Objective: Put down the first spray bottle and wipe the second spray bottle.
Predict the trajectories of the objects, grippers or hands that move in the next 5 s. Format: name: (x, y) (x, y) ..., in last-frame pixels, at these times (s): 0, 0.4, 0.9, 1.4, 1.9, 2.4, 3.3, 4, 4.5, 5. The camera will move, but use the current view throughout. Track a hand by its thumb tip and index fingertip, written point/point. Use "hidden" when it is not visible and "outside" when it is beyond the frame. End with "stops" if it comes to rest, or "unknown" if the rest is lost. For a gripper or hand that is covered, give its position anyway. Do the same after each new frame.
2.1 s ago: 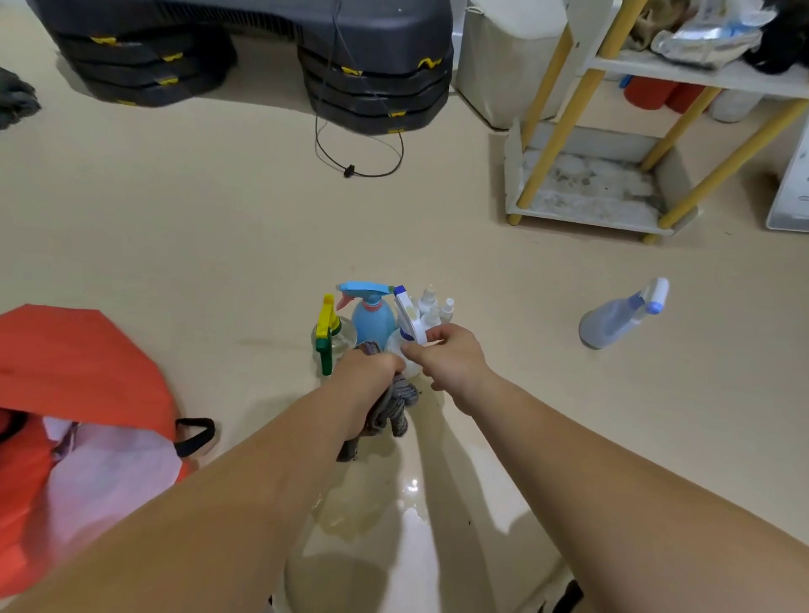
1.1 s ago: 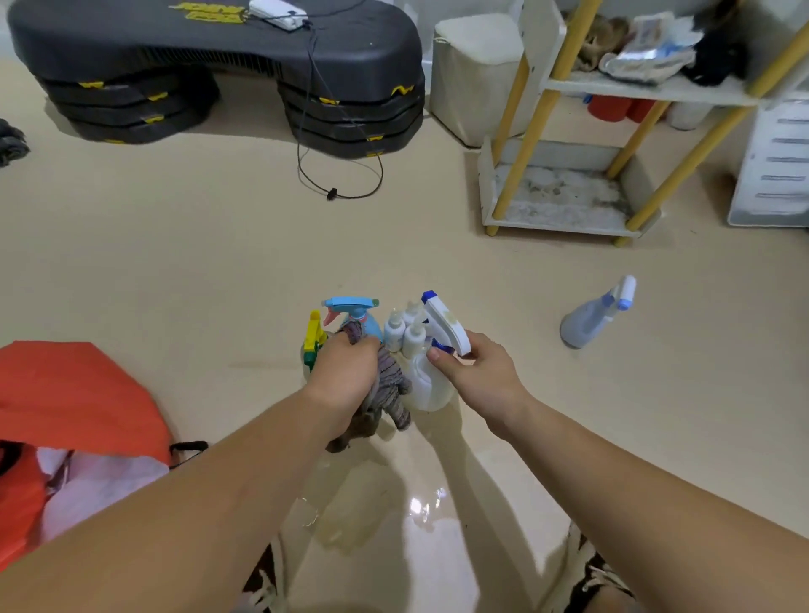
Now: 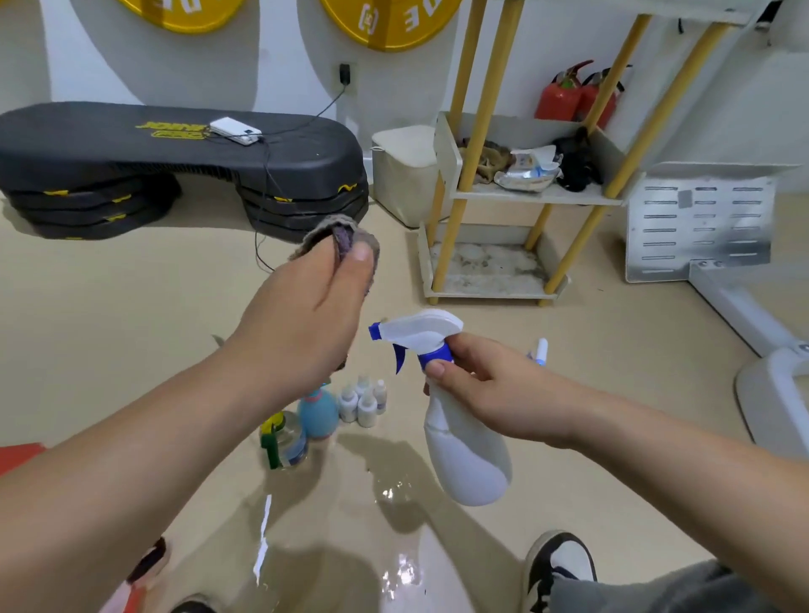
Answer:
white spray bottle with dark blue trigger: (456, 423) (477, 435) (482, 427) (466, 429) (465, 408) (461, 434) (476, 416) (469, 416) (477, 430) (466, 425)
gray striped cloth: (344, 246) (439, 295) (363, 328) (411, 332) (347, 351) (366, 408) (355, 390) (379, 389) (464, 332) (375, 324)
left hand: (361, 236)/(354, 289) (443, 310)/(421, 322) (354, 252)/(348, 301) (429, 333)/(418, 340) (328, 255)/(325, 316) (399, 292)/(385, 329) (361, 316)/(347, 358) (390, 317)/(387, 347) (438, 320)/(446, 323) (355, 250)/(356, 289)
right hand: (429, 361)/(427, 380) (423, 358)/(431, 379) (441, 349)/(442, 381) (419, 371)/(422, 384) (432, 356)/(418, 366) (408, 361)/(418, 383) (437, 361)/(429, 371) (426, 365)/(422, 371) (420, 369)/(434, 381) (396, 355)/(418, 375)

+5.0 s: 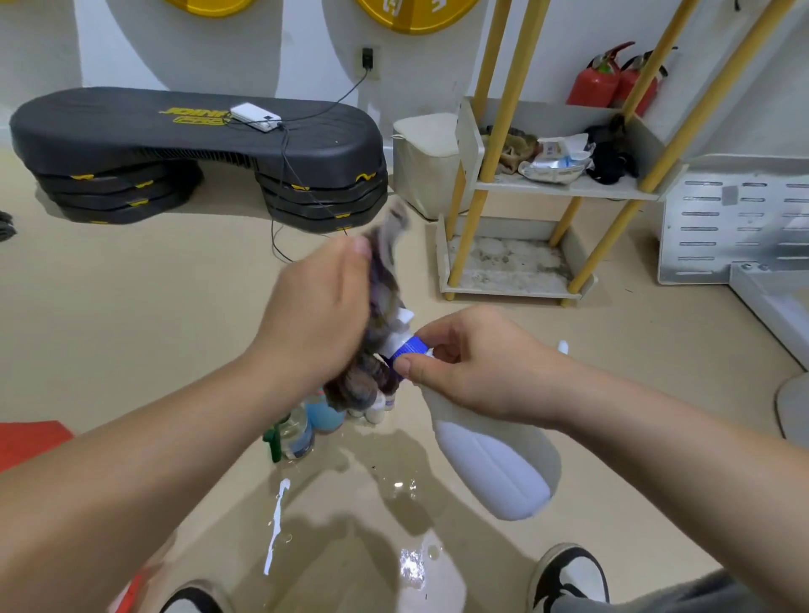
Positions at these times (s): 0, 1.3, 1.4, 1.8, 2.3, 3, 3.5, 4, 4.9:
white spray bottle with dark blue trigger: (470, 437) (444, 397) (433, 388) (424, 388) (436, 368) (437, 391) (444, 361) (454, 257) (449, 398)
gray striped cloth: (377, 322) (362, 324) (375, 363) (379, 378) (391, 294) (423, 358) (337, 458) (437, 333) (430, 338)
left hand: (357, 241)/(357, 283) (316, 229)/(368, 250) (347, 267)/(398, 293) (385, 285)/(404, 322) (395, 304)/(399, 348) (411, 323)/(406, 329) (393, 275)/(382, 289) (457, 344)/(442, 322) (451, 331)/(441, 347)
right hand: (397, 357)/(420, 379) (437, 311)/(417, 337) (437, 305)/(415, 322) (427, 304)/(409, 316) (454, 291)/(443, 312) (453, 284)/(447, 303) (461, 285)/(449, 298) (444, 270)/(423, 284) (445, 277)/(426, 300)

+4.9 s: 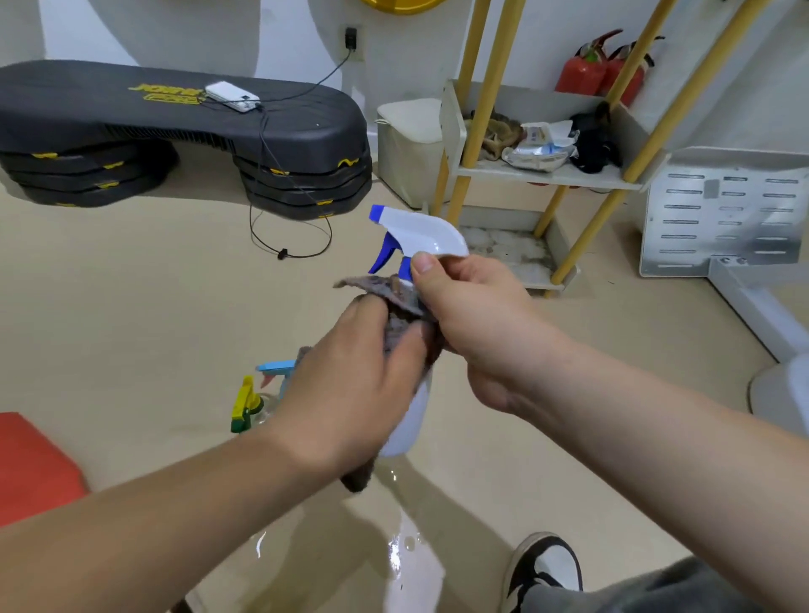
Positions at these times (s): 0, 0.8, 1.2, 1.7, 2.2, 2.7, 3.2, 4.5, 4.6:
white spray bottle with dark blue trigger: (417, 386) (416, 339) (418, 324) (428, 312) (410, 356) (415, 379) (414, 335) (392, 375) (384, 362)
gray striped cloth: (397, 322) (396, 330) (360, 411) (370, 403) (305, 450) (397, 310) (351, 438) (308, 454) (302, 429)
left hand: (418, 315)/(410, 332) (389, 304)/(397, 333) (363, 306)/(380, 315) (376, 306)/(400, 303) (410, 295)/(416, 319) (416, 297)/(409, 333) (380, 289)/(407, 328) (388, 289)/(390, 335) (382, 285)/(395, 332)
right hand: (415, 259)/(395, 283) (435, 252)/(418, 263) (461, 247)/(445, 261) (474, 237)/(463, 250) (425, 259)/(410, 273) (416, 264)/(404, 284) (444, 252)/(429, 270) (409, 283)/(387, 290) (411, 276)/(396, 284)

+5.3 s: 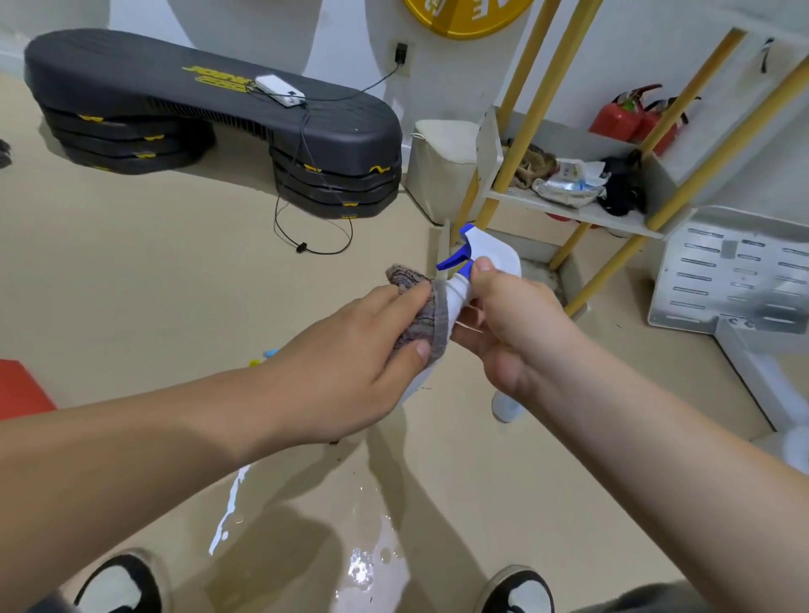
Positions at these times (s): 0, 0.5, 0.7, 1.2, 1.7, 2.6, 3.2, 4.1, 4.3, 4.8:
white spray bottle with dark blue trigger: (451, 307) (413, 322) (425, 323) (439, 235) (387, 351) (447, 360) (422, 329) (435, 256) (410, 328) (427, 312)
gray striped cloth: (421, 319) (335, 408) (362, 406) (413, 296) (426, 430) (415, 368) (370, 389) (393, 406) (349, 391) (367, 381)
left hand: (422, 338)/(432, 298) (392, 280)/(403, 322) (387, 288)/(400, 328) (424, 293)/(412, 296) (432, 247)/(441, 310) (443, 327)/(454, 252) (403, 275)/(424, 319) (431, 279)/(421, 302) (401, 250)/(422, 290) (419, 258)/(427, 301)
right hand: (473, 264)/(457, 273) (466, 256)/(452, 259) (474, 257)/(462, 259) (425, 250)/(412, 267) (452, 233)/(423, 273) (442, 227)/(454, 280) (458, 237)/(442, 262) (445, 245)/(423, 261) (450, 239)/(429, 255) (482, 228)/(462, 242)

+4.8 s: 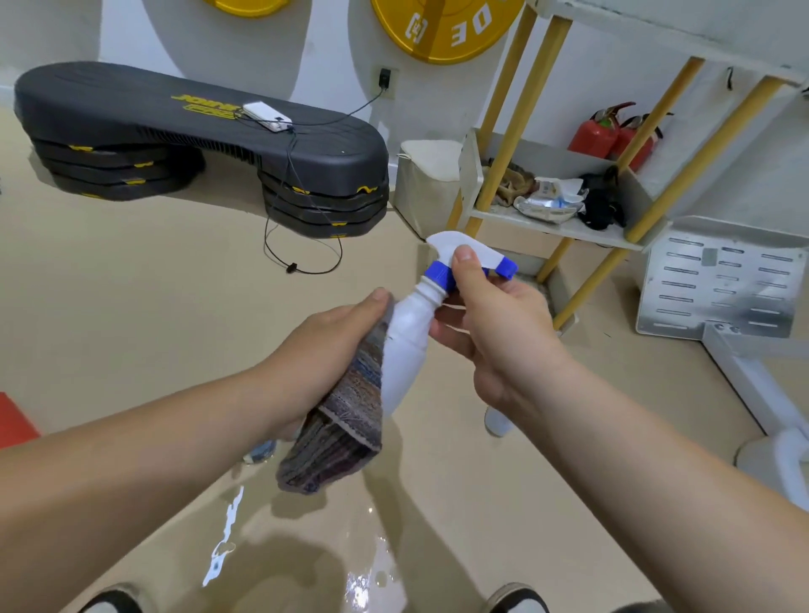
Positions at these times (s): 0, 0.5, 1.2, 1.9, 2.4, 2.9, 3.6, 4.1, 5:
white spray bottle with dark blue trigger: (407, 336) (403, 327) (377, 378) (367, 359) (376, 361) (412, 330) (372, 329) (401, 358) (382, 374)
gray striped cloth: (349, 407) (359, 404) (324, 403) (331, 413) (348, 422) (390, 396) (346, 360) (340, 368) (424, 400)
left hand: (395, 286)/(407, 325) (346, 314)/(372, 340) (401, 280)/(423, 345) (418, 349)/(400, 353) (423, 363)/(406, 338) (397, 350)/(425, 330) (349, 277)/(364, 292) (381, 280)/(413, 283) (399, 333)/(422, 363)
right hand: (457, 254)/(438, 267) (466, 252)/(451, 260) (410, 267)/(389, 288) (406, 283)/(403, 324) (396, 299)/(404, 330) (401, 318)/(410, 329) (426, 286)/(407, 304) (391, 296)/(401, 312) (397, 288)/(408, 328)

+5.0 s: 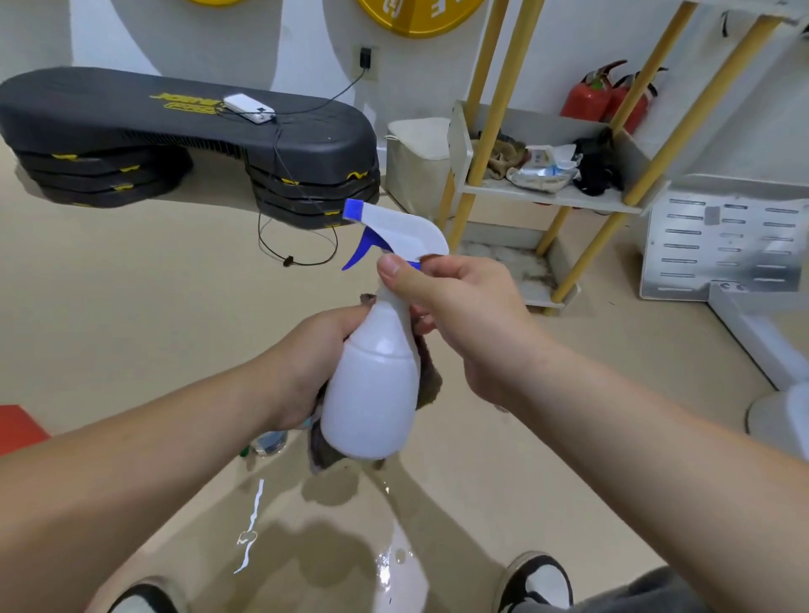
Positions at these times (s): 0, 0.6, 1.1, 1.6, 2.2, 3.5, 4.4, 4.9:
white spray bottle with dark blue trigger: (380, 354) (416, 364) (419, 356) (416, 313) (368, 343) (417, 327) (474, 350) (537, 417)
gray striped cloth: (425, 377) (402, 307) (372, 393) (385, 409) (305, 373) (389, 388) (395, 435) (441, 436)
left hand: (394, 312)/(420, 340) (407, 320)/(422, 337) (416, 316)/(410, 342) (372, 325)/(407, 346) (377, 279)/(403, 313) (396, 301)/(395, 321) (412, 349)/(415, 377) (483, 386)/(469, 394)
right hand: (388, 265)/(403, 306) (398, 264)/(420, 293) (416, 264)/(419, 287) (435, 240)/(440, 275) (383, 268)/(385, 290) (382, 261)/(393, 254) (497, 297)/(503, 319) (537, 387)/(546, 385)

